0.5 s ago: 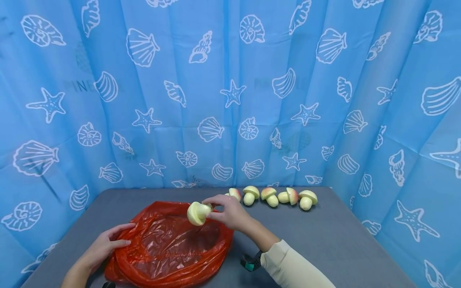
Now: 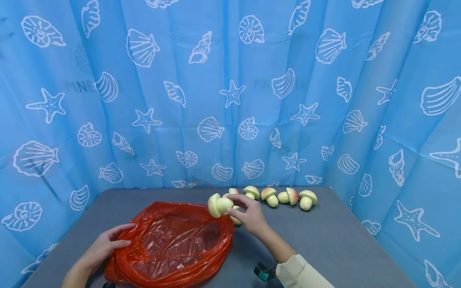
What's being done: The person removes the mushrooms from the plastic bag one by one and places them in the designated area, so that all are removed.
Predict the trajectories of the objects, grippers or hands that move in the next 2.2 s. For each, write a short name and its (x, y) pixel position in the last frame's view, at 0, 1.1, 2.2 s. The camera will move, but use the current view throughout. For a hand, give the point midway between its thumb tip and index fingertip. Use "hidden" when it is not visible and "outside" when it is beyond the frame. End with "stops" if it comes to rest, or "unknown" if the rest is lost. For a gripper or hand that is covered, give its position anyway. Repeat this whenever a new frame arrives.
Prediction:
pale yellow toy mushroom: (219, 206) (256, 203) (255, 212)
right hand: (232, 204) (269, 201) (267, 212)

